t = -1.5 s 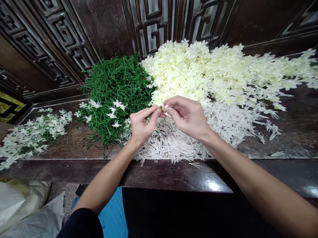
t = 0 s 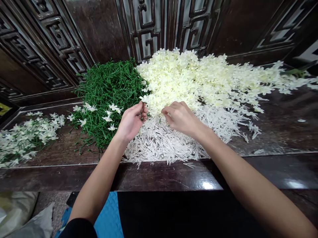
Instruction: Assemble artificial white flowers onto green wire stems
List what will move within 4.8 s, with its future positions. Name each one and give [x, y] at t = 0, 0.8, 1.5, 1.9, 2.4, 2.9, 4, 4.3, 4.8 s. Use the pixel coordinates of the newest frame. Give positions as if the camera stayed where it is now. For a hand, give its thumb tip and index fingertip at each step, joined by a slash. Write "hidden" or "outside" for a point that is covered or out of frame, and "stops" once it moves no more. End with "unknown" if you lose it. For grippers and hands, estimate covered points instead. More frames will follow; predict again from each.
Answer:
green wire stem with white flower: [145, 103] [139, 118] [140, 119] [142, 120] [140, 119] [139, 118] [144, 123] stops
small white flower blossom: hidden [159, 113] [154, 110] [155, 112] [152, 110] [151, 110] [158, 114] stops
left hand: [144, 102]/[145, 106] [161, 118]/[158, 113] [159, 115]/[156, 107] [163, 115]/[156, 115] [158, 111]/[155, 112] [156, 110]/[154, 111] [161, 113]/[158, 114] [165, 117]/[159, 115] [164, 117]/[159, 116]
right hand: [167, 115]/[161, 118] [161, 118]/[161, 111] [163, 127]/[163, 126] [167, 120]/[162, 122] [182, 163]/[188, 157] [192, 163]/[194, 168] [160, 116]/[159, 115] stops

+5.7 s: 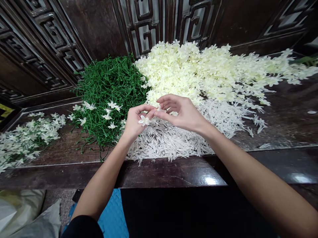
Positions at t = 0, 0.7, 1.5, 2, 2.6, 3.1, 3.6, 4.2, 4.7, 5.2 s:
green wire stem with white flower: [144, 120] [151, 111] [150, 109] [146, 109] [146, 108] [152, 110] [150, 115] [152, 117] [151, 119] [155, 118]
small white flower blossom: [158, 107] [163, 108] [164, 106] [164, 104] [164, 104] [162, 105] [162, 108] stops
left hand: [162, 113]/[158, 113] [152, 105]/[151, 105] [161, 117]/[152, 117] [160, 115]/[153, 112] [156, 110]/[155, 111] [153, 110]/[158, 111] [154, 111]/[156, 112] [152, 114]/[156, 114] [152, 112]/[156, 113] [153, 110]/[156, 113]
right hand: [153, 116]/[154, 104] [161, 111]/[161, 111] [158, 110]/[161, 109] [159, 106]/[162, 106] [159, 108]/[161, 109] [161, 109]/[159, 115] [161, 112]/[159, 117] [160, 113]/[158, 118] [165, 114]/[160, 118] [163, 114]/[160, 118]

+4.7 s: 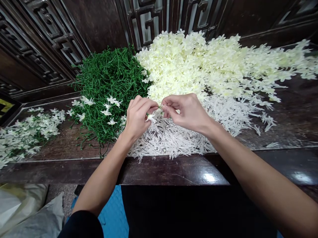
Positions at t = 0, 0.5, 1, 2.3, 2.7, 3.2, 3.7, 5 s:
green wire stem with white flower: [152, 115] [156, 114] [155, 114] [154, 109] [159, 103] [102, 88] [100, 90] [100, 90]
small white flower blossom: [162, 105] [161, 106] [161, 105] [162, 107] [166, 99] hidden hidden hidden
left hand: [153, 107]/[157, 109] [154, 106]/[158, 109] [155, 106]/[158, 107] [156, 109]/[158, 109] [155, 102]/[155, 95] [90, 85]/[70, 78] [144, 96]/[143, 84] [164, 110]/[165, 107]
right hand: [166, 110]/[161, 114] [165, 110]/[161, 115] [161, 110]/[160, 112] [158, 114]/[161, 115] [159, 104]/[165, 102] [170, 109]/[160, 105] [168, 98]/[166, 94] [161, 104]/[159, 98]

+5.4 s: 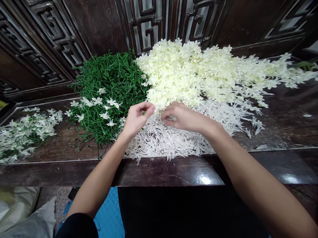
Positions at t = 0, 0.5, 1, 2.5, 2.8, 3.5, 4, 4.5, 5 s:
left hand: [155, 108]/[156, 113] [157, 109]/[157, 108] [162, 111]/[159, 111] [159, 109]/[158, 109] [160, 111]/[159, 110] [163, 111]/[159, 108] [164, 112]/[160, 112] [160, 108]/[159, 108] [160, 109]/[160, 108]
right hand: [164, 124]/[161, 124] [162, 113]/[161, 113] [158, 113]/[156, 114] [158, 117]/[158, 118] [157, 116]/[158, 117] [159, 116]/[160, 118] [160, 115]/[159, 117] [162, 113]/[162, 115] [161, 111]/[161, 112]

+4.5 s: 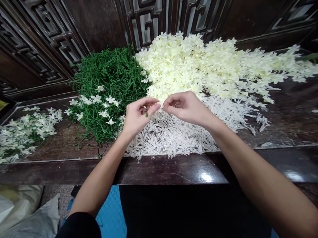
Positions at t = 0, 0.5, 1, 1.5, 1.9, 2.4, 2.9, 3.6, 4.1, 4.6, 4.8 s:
green wire stem: [147, 112] [146, 112] [141, 108] [141, 109] [141, 110] [141, 110] [141, 112] [140, 111] [150, 112] [152, 114] [152, 114]
left hand: [160, 105]/[160, 105] [161, 106]/[160, 105] [156, 104]/[156, 103] [156, 105]/[156, 104] [157, 106]/[157, 105] [159, 108]/[158, 104] [160, 110]/[160, 106] [161, 110]/[157, 105] [159, 111]/[152, 99] [159, 110]/[153, 103] [160, 108]/[159, 106]
right hand: [162, 110]/[162, 112] [162, 108]/[162, 110] [167, 121]/[163, 122] [165, 103]/[162, 104] [162, 106]/[156, 105] [161, 107]/[158, 108] [161, 108]/[160, 108] [154, 119]/[151, 104] [160, 107]/[161, 108] [163, 105]/[163, 108] [163, 104]/[163, 109]

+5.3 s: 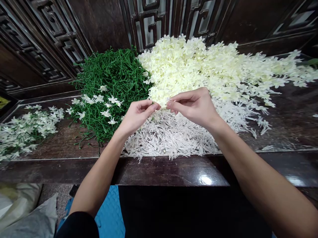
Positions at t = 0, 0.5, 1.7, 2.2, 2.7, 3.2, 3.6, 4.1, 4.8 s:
green wire stem: [155, 110] [160, 113] [159, 113] [159, 114] [159, 114] [160, 115] [159, 112] [153, 106] [152, 107]
small white flower blossom: [167, 102] [165, 107] [164, 106] [164, 105] [163, 106] [163, 107] [163, 102] [150, 93] [152, 101]
left hand: [160, 106]/[162, 110] [162, 112]/[160, 122] [159, 110]/[162, 114] [158, 108]/[163, 112] [157, 107]/[160, 111] [157, 108]/[159, 114] [159, 106]/[160, 110] [154, 101]/[150, 100] [168, 116]/[160, 110]
right hand: [165, 106]/[165, 109] [163, 111]/[161, 115] [163, 111]/[160, 110] [164, 108]/[162, 109] [162, 111]/[162, 111] [161, 112]/[161, 112] [160, 108]/[162, 106] [172, 113]/[172, 111] [166, 109]/[165, 101]

